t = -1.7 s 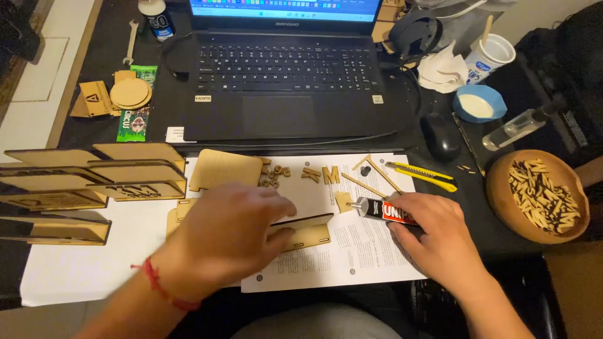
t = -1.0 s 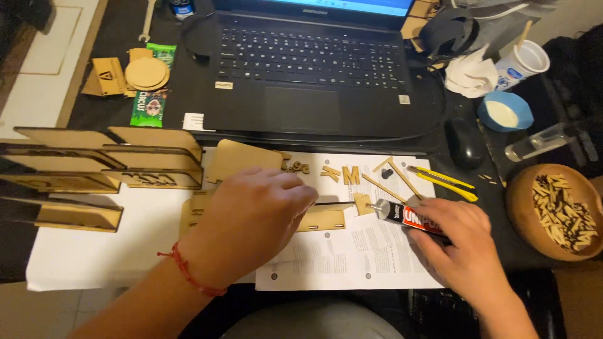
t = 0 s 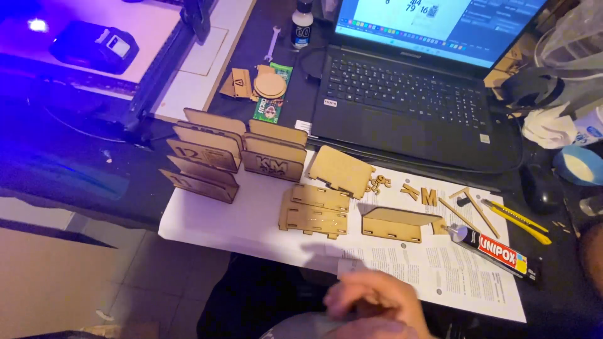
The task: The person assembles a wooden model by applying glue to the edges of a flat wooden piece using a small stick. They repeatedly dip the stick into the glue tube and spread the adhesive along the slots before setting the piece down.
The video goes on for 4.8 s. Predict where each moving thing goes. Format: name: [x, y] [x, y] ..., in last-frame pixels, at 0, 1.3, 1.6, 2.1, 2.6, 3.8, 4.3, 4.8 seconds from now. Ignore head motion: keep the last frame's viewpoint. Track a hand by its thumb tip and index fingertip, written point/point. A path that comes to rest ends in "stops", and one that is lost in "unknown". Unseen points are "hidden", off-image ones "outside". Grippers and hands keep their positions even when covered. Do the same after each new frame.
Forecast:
flat wooden panel with tabs: [341, 171] [341, 171] [357, 180] [351, 177] [348, 243] [361, 279] [338, 292] [342, 290]
left hand: [518, 190]/[512, 192] [335, 205]/[351, 197] [337, 185]/[352, 172] [339, 196]/[355, 164] [347, 278]/[357, 188] [353, 296]/[352, 234] [330, 276]/[338, 246] [337, 279]/[343, 245]
right hand: [355, 318]/[341, 289] [432, 324]/[454, 326] [447, 335]/[465, 336] [454, 335]/[476, 338] [530, 277]/[521, 270] [490, 222]/[476, 215] [491, 220]/[463, 212] [474, 223]/[463, 213]

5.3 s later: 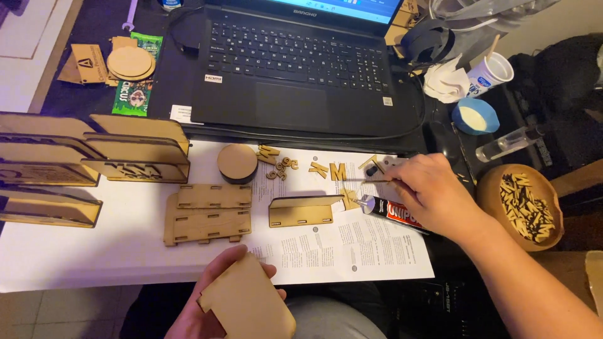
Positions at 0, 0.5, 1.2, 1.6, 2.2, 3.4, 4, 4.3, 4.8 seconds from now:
flat wooden panel with tabs: [246, 300] [255, 305] [261, 310] [260, 312] [260, 314] [267, 315] [266, 319] [262, 320] [275, 313]
thin wooden glue stick: [369, 181] [381, 187] [371, 189] [366, 194] [366, 188] [370, 191] [360, 188] [361, 188] [391, 180]
left hand: [226, 296]/[241, 251] [239, 323]/[251, 255] [254, 338]/[254, 257] outside/[254, 259] outside/[254, 262] outside/[259, 263] outside/[257, 268] outside/[254, 268] outside/[262, 258]
right hand: [395, 186]/[385, 183] [408, 189]/[397, 197] [386, 193]/[381, 192] [380, 195]/[377, 190] [384, 187]/[375, 188] [386, 196]/[376, 188] [385, 190]/[362, 179] [381, 190]/[364, 183] [407, 190]/[386, 184]

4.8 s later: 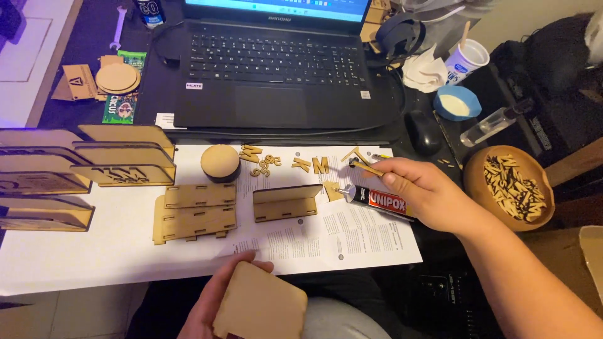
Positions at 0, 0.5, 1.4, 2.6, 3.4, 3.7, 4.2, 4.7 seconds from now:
flat wooden panel with tabs: [261, 304] [277, 271] [294, 280] [290, 298] [290, 295] [290, 284] [287, 257] [265, 257]
thin wooden glue stick: [371, 169] [384, 277] [371, 289] [367, 293] [369, 291] [375, 286] [360, 238] [352, 238]
left hand: [250, 328]/[250, 254] [298, 316]/[237, 251] [319, 323]/[244, 278] [327, 331]/[249, 302] [322, 332]/[246, 298] [317, 321]/[247, 277] [305, 291]/[255, 244] [288, 291]/[230, 246]
right hand: [386, 178]/[367, 174] [396, 295]/[384, 272] [382, 303]/[371, 289] [381, 300]/[371, 285] [377, 299]/[370, 284] [381, 294]/[372, 279] [379, 258]/[365, 235] [371, 256]/[356, 234]

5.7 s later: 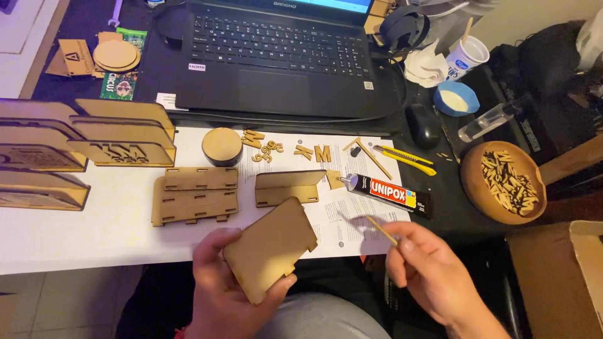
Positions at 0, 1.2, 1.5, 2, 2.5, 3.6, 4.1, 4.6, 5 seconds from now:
flat wooden panel with tabs: [269, 250] [258, 259] [258, 260] [259, 259] [276, 248] [308, 232] [313, 244] stops
thin wooden glue stick: [384, 233] [347, 168] [342, 169] [359, 161] [400, 153] [383, 224] [378, 241] stops
left hand: [289, 285]/[236, 235] [277, 293]/[227, 246] [276, 294]/[227, 245] [278, 293]/[227, 243] [297, 284]/[246, 228] [330, 278]/[272, 210] [333, 293]/[275, 224] stops
right hand: [399, 244]/[380, 236] [364, 164]/[351, 161] [357, 163]/[347, 162] [375, 153]/[367, 166] [420, 151]/[405, 159] [403, 213]/[388, 214] [400, 229]/[386, 232] [404, 240]/[389, 236] [405, 245]/[392, 240]

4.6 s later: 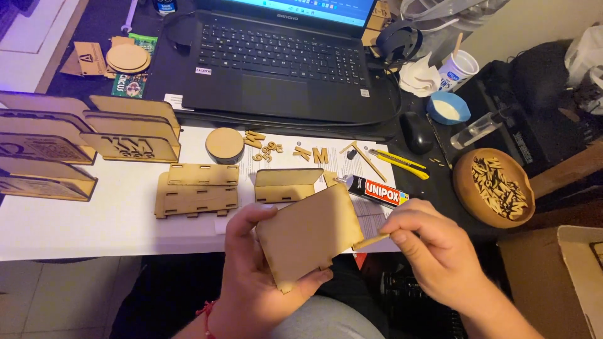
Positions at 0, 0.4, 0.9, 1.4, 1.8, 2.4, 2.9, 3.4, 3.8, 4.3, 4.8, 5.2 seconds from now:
flat wooden panel with tabs: [309, 235] [309, 235] [304, 237] [314, 258] [322, 301] [306, 319] [314, 333] [312, 332] [314, 334] [317, 335] [316, 334] [320, 336]
thin wooden glue stick: [373, 240] [374, 239] [383, 256] [390, 265] [373, 289] [387, 315] [360, 320] outside outside [365, 334] [362, 337] [353, 334]
left hand: [328, 280]/[272, 215] [328, 279]/[272, 216] [313, 273]/[268, 218] [311, 282]/[267, 254] [321, 324]/[272, 301] [299, 337]/[263, 307] outside/[301, 307] outside/[297, 308] outside/[297, 308] outside/[300, 308] outside/[301, 309] outside/[303, 312]
right hand: [396, 232]/[382, 230] [397, 238]/[385, 234] [402, 253]/[385, 252] [400, 283]/[399, 275] [390, 312]/[388, 311] [411, 335]/[404, 332] [380, 334]/[382, 338] outside outside outside outside outside

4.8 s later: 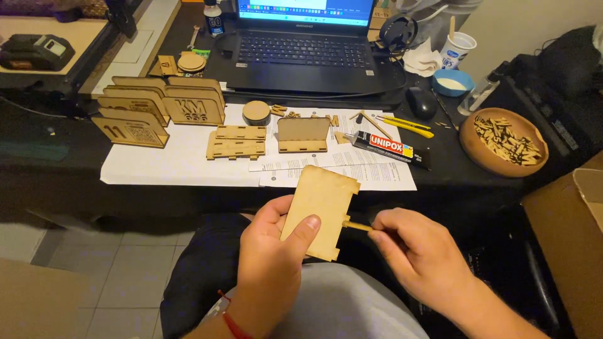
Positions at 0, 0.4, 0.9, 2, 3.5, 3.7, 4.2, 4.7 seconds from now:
flat wooden panel with tabs: [318, 213] [322, 214] [317, 214] [316, 212] [289, 203] [291, 203] [278, 201] [286, 202]
thin wooden glue stick: [359, 226] [352, 224] [358, 225] [349, 253] [378, 123] [351, 122] [341, 129] [348, 132]
left hand: [315, 219]/[309, 202] [318, 220]/[310, 203] [312, 220]/[306, 204] [311, 220]/[304, 205] [284, 213]/[277, 198] [284, 213]/[279, 197] [272, 213]/[267, 197] [280, 213]/[275, 198]
right hand: [376, 233]/[380, 237] [372, 229]/[371, 232] [374, 234]/[376, 231] [367, 259]/[361, 250] [392, 120]/[386, 124] [365, 114]/[361, 120] [349, 118]/[349, 129] [359, 129]/[352, 131]

